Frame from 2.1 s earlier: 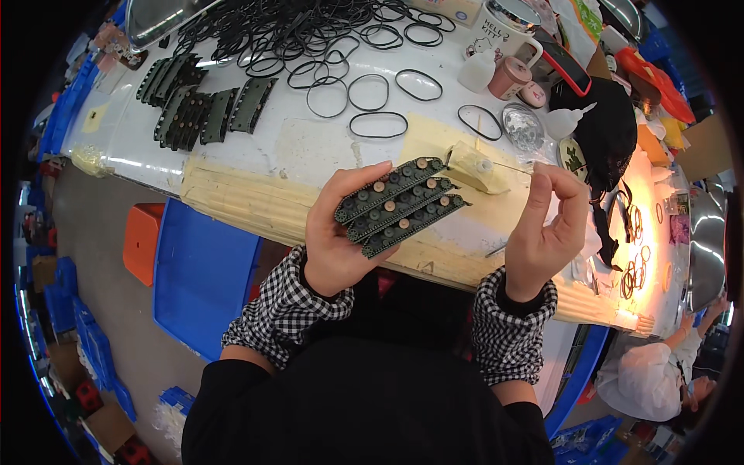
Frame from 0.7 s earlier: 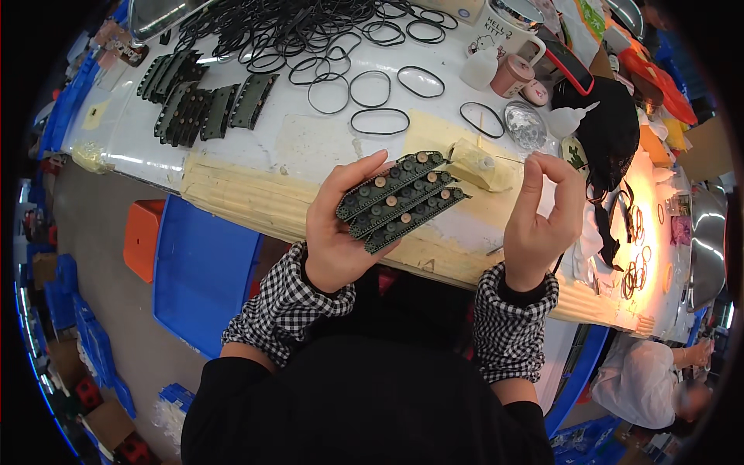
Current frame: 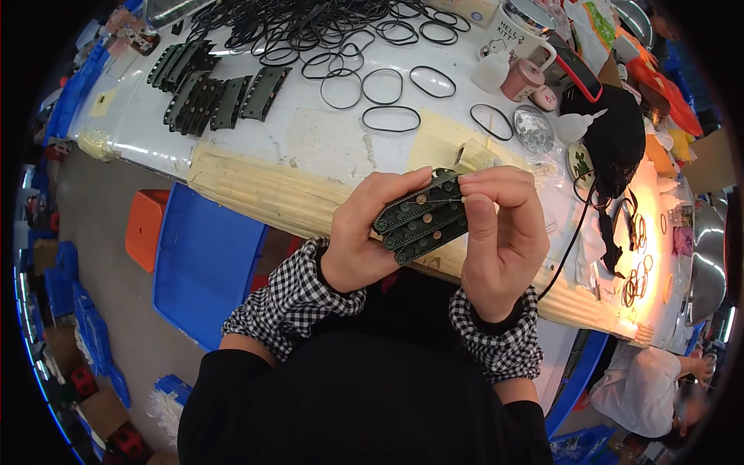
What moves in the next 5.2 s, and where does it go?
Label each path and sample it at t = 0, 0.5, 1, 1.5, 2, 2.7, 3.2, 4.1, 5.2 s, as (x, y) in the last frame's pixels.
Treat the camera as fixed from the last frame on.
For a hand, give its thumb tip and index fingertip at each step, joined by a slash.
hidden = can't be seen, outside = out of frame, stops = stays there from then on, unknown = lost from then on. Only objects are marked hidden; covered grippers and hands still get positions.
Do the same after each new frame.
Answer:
stack of three green toy tank hulls: (423, 216) (423, 215) (423, 211) (420, 211) (419, 211) (416, 204) (414, 199) (416, 202) (425, 216)
thin glue applicator needle: (448, 200) (455, 195) (503, 166) (450, 213) (442, 210) (504, 166) (443, 211) (521, 166) (454, 197)
left hand: (430, 239)/(423, 169) (434, 238)/(409, 169) (429, 238)/(390, 185) stops
right hand: (461, 194)/(468, 190) (471, 189)/(476, 187) (522, 162)/(528, 166) (462, 207)/(471, 204) (452, 207)/(462, 203) (523, 162)/(531, 163) (453, 214)/(463, 211) (539, 171)/(546, 175) (472, 191)/(476, 189)

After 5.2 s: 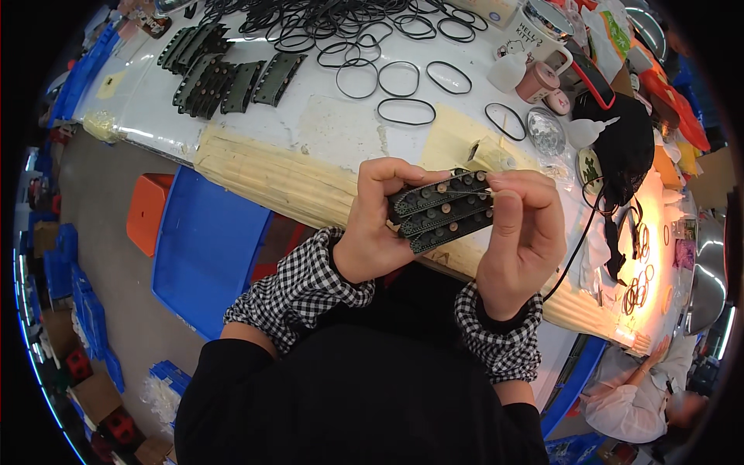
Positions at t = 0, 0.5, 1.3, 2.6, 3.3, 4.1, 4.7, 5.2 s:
stack of three green toy tank hulls: (442, 210) (437, 197) (436, 203) (440, 193) (438, 199) (444, 215) stops
thin glue applicator needle: (474, 193) (536, 168) (448, 208) (458, 219) (532, 167) (452, 200) (450, 200) (532, 160)
left hand: (451, 234)/(420, 171) (437, 224)/(404, 158) (447, 228)/(413, 162) (446, 220)/(409, 154) (432, 228)/(408, 154) (455, 237)/(436, 164) (453, 236)/(436, 163) (431, 243)/(426, 171)
right hand: (493, 188)/(496, 186) (554, 173)/(561, 178) (463, 201)/(473, 198) (466, 215)/(479, 212) (553, 174)/(558, 177) (459, 198)/(471, 194) (459, 195)/(469, 193) (552, 163)/(558, 166)

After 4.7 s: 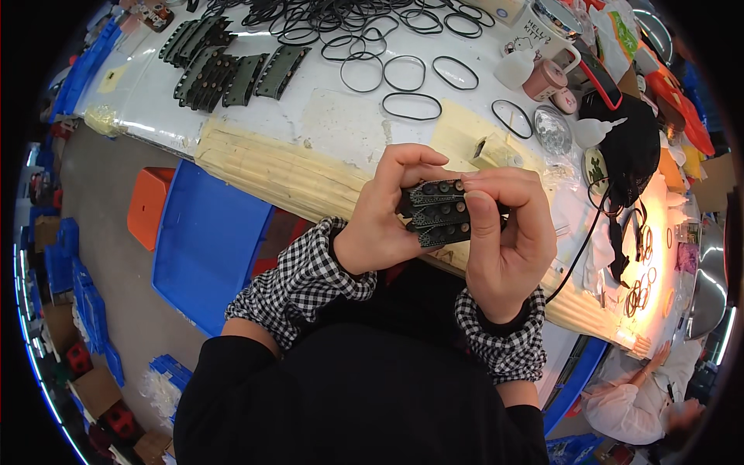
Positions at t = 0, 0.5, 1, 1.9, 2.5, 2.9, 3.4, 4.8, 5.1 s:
stack of three green toy tank hulls: (448, 212) (446, 211) (453, 212) (453, 212) (450, 161) (466, 159) (468, 155) (430, 150) (446, 203)
thin glue applicator needle: (455, 195) (538, 158) (477, 214) (507, 202) (512, 202) (484, 196) (484, 194) (523, 161) (527, 163)
left hand: (456, 234)/(440, 158) (433, 241)/(429, 166) (446, 242)/(439, 167) (443, 242)/(439, 166) (445, 195)/(426, 120) (467, 194)/(449, 117) (467, 193)/(451, 117) (421, 182)/(400, 115) (424, 230)/(450, 169)
right hand: (464, 191)/(474, 188) (559, 160)/(565, 164) (488, 208)/(498, 204) (523, 197)/(525, 191) (533, 198)/(540, 194) (494, 192)/(500, 188) (493, 190)/(500, 185) (530, 166)/(540, 158) (459, 238)/(505, 150)

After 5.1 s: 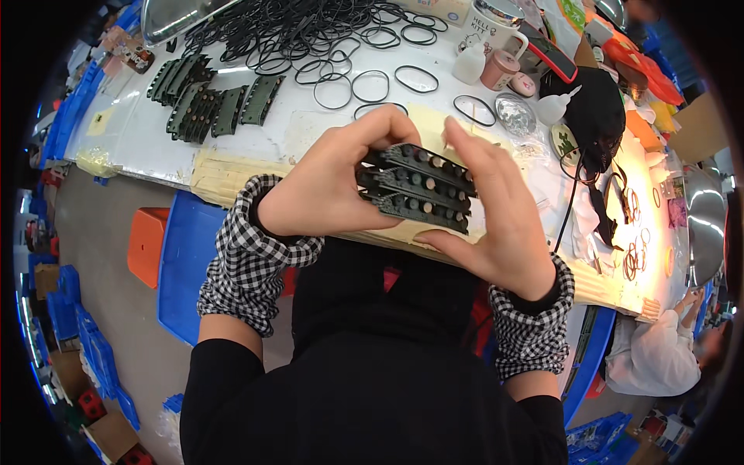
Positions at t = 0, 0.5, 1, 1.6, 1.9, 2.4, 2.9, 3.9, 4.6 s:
stack of three green toy tank hulls: (416, 186) (449, 177) (422, 198) (408, 201) (383, 181) (391, 182) (395, 185) (375, 175) (390, 193)
thin glue applicator needle: (490, 143) (494, 143) (494, 143) (494, 143) (494, 143) (504, 149) (484, 157) (502, 139) (496, 144)
left hand: (401, 216)/(413, 153) (445, 214)/(436, 155) (409, 213)/(422, 163) (407, 235)/(405, 162) (375, 206)/(371, 147) (383, 203)/(378, 144) (393, 208)/(389, 152) (363, 205)/(360, 150) (347, 193)/(394, 168)
right hand: (436, 220)/(455, 121) (407, 222)/(467, 151) (458, 221)/(451, 158) (434, 229)/(442, 169) (500, 167)/(523, 137) (519, 154)/(522, 155) (509, 156)/(503, 157) (516, 137)/(519, 141) (611, 232)/(614, 223)

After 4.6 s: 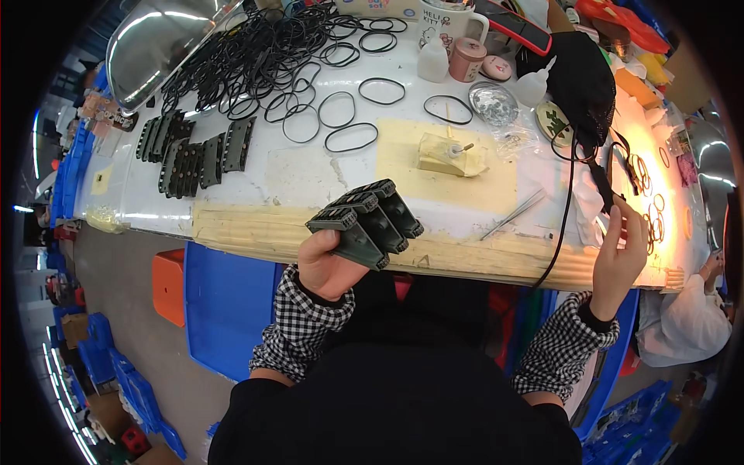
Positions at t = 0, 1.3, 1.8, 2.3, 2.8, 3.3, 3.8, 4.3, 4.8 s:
stack of three green toy tank hulls: (365, 222) (397, 264) (394, 263) (372, 213) (374, 213) (374, 215) (372, 215) (359, 202) (358, 202)
thin glue applicator needle: (466, 148) (466, 148) (466, 148) (466, 148) (465, 168) (454, 178) (451, 180) (462, 147) (443, 177)
white tissue: (591, 209) (459, 267) (521, 224) (529, 217) (538, 209) (547, 201) stops
left hand: (323, 232)/(366, 196) (367, 258)/(407, 228) (361, 274)/(393, 225) (373, 234)/(356, 183) (376, 234)/(355, 185) (377, 238)/(353, 188) (374, 237)/(352, 186) (363, 225)/(334, 176) (361, 225)/(330, 177)
right hand: (616, 212)/(617, 200) (446, 242)/(438, 231) (522, 196)/(523, 190) (485, 154)/(491, 144) (490, 165)/(487, 164) (485, 167)/(475, 167) (480, 169)/(472, 170) (484, 141)/(488, 141) (469, 167)/(463, 167)

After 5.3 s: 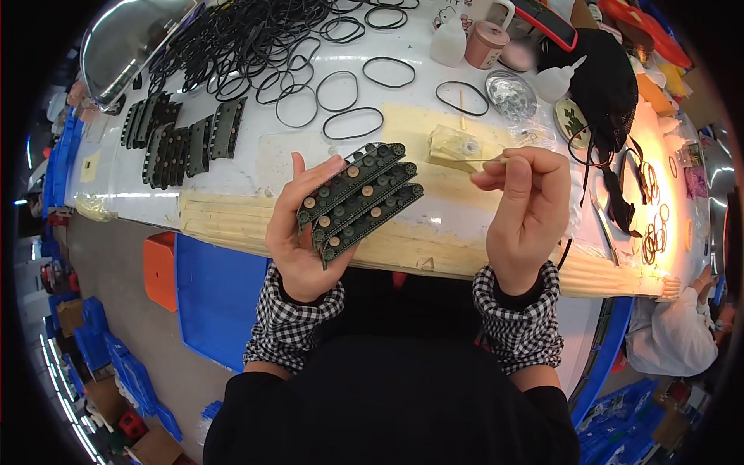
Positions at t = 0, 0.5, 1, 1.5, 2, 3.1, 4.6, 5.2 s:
stack of three green toy tank hulls: (360, 200) (380, 211) (389, 216) (378, 210) (381, 212) (373, 206) (394, 222) (381, 213)
thin glue applicator needle: (482, 160) (472, 163) (465, 161) (485, 146) (462, 175) (461, 192) (435, 182) (485, 147)
left hand: (363, 225)/(330, 172) (382, 234)/(358, 178) (389, 241)/(366, 186) (381, 235)/(352, 177) (382, 235)/(358, 180) (375, 232)/(345, 175) (397, 243)/(377, 190) (382, 237)/(361, 176)
right hand: (514, 159)/(507, 156) (500, 159)/(499, 158) (493, 157)/(483, 152) (506, 143)/(514, 145) (491, 171)/(482, 166) (493, 185)/(481, 182) (463, 176)/(460, 170) (512, 144)/(516, 143)

